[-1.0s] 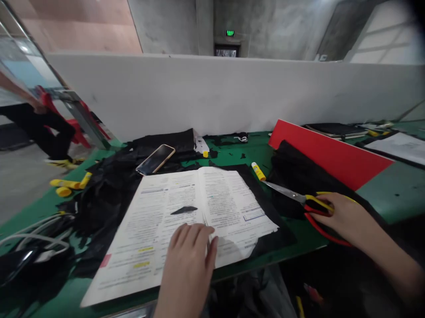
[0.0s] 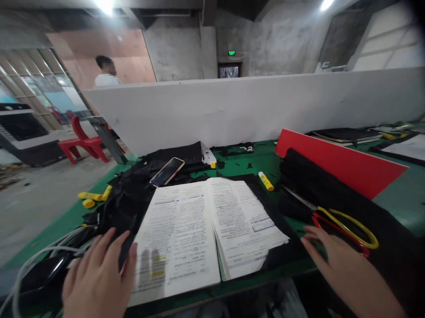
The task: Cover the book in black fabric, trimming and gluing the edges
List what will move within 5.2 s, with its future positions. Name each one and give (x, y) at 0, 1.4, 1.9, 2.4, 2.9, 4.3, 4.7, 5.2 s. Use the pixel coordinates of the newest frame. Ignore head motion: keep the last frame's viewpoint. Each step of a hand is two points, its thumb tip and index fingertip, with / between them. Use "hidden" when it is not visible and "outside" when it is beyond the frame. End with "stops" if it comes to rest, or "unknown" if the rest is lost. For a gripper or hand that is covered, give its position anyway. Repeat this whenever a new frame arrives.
book with black fabric cover: (212, 230) (185, 234) (174, 241) (190, 236) (221, 228) (221, 204) stops
left hand: (133, 249)/(125, 235) (134, 257)/(134, 246) (131, 260)/(129, 249) (155, 276)/(154, 259) unknown
right hand: (306, 243)/(306, 235) (207, 237)/(197, 203) (200, 265)/(201, 231) (227, 241)/(235, 219) (250, 238)/(251, 209) (276, 215)/(268, 207) (262, 226)/(263, 206) (256, 241)/(252, 222)

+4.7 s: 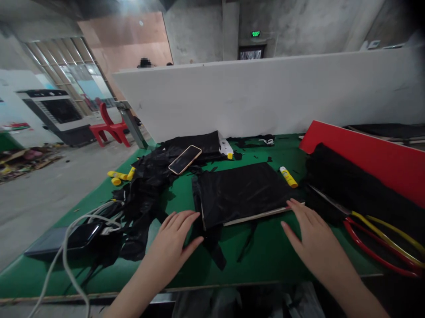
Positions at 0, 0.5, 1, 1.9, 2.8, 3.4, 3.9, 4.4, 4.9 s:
book with black fabric cover: (240, 194) (240, 194) (240, 194) (241, 197) (242, 197) (245, 197) (244, 197) (241, 196) (234, 206)
left hand: (199, 235)/(201, 216) (190, 226)/(187, 223) (211, 228)/(209, 208) (208, 229)/(213, 227) (187, 218)/(181, 217) (211, 179)/(214, 174) (209, 181)/(216, 174) (208, 181)/(213, 176) (202, 199)/(200, 196)
right hand: (284, 223)/(286, 203) (277, 238)/(273, 218) (285, 228)/(287, 210) (277, 219)/(259, 205) (277, 219)/(261, 207) (277, 217)/(261, 208) (273, 217)/(261, 207) (269, 213)/(261, 206) (274, 201)/(262, 199)

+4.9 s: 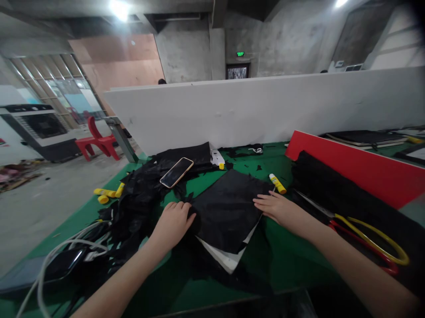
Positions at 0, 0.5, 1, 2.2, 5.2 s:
book with black fabric cover: (227, 216) (237, 224) (238, 221) (213, 224) (215, 226)
scissors with red and yellow handles: (337, 220) (337, 220) (337, 220) hidden (273, 290)
left hand: (194, 213)/(193, 209) (198, 245)/(196, 236) (222, 257)/(218, 240) (185, 258)/(190, 264) (207, 272)/(210, 271)
right hand: (265, 209)/(254, 207) (285, 243)/(252, 223) (280, 224)/(259, 222) (280, 251)/(260, 242) (290, 301)/(274, 276)

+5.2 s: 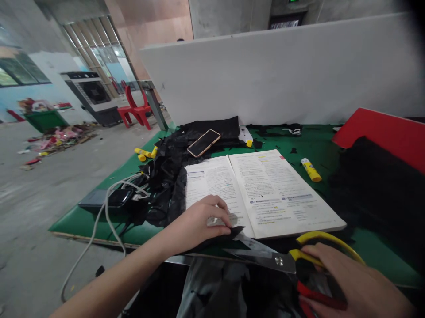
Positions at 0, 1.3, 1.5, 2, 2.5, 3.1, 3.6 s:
scissors with red and yellow handles: (292, 265) (275, 262) (274, 259) (275, 261) (264, 254) (260, 253) (260, 251)
right hand: (310, 279)/(297, 254) (292, 278)/(282, 260) (289, 277)/(280, 254) (288, 288)/(279, 248) (284, 276)/(270, 252) (276, 272)/(270, 258) (273, 271)/(273, 257)

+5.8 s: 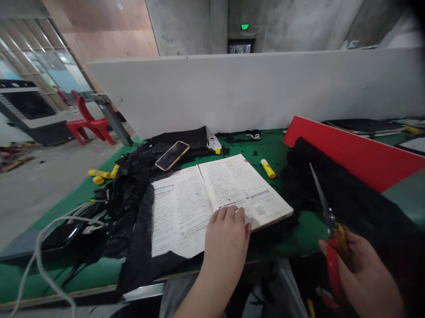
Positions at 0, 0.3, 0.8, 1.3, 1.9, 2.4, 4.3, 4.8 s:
book with black fabric cover: (209, 205) (210, 205) (210, 204) (210, 202) (211, 203) (212, 203) (202, 205) (199, 208)
left hand: (246, 224)/(244, 212) (259, 223)/(257, 208) (258, 227)/(256, 210) (250, 218)/(264, 196) (251, 215)/(257, 190) (254, 216)/(272, 205) (150, 231)/(125, 215) (127, 258)/(128, 266)
right hand: (322, 244)/(332, 237) (319, 252)/(331, 240) (317, 241)/(328, 231) (315, 239)/(327, 229) (317, 242)/(328, 232) (318, 242)/(329, 232) unknown

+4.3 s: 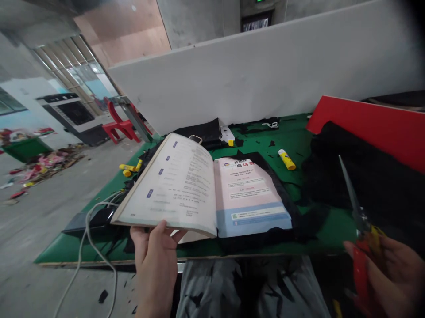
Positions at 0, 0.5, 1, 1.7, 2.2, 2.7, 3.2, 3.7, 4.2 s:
scissors with red and yellow handles: hidden hidden (402, 234) (396, 248) (366, 232) (349, 222) (354, 210) (332, 209) (324, 215)
left hand: (166, 218)/(144, 203) (149, 239)/(152, 246) (225, 251)/(226, 243) (257, 222)/(254, 221) (252, 215)/(251, 217) stops

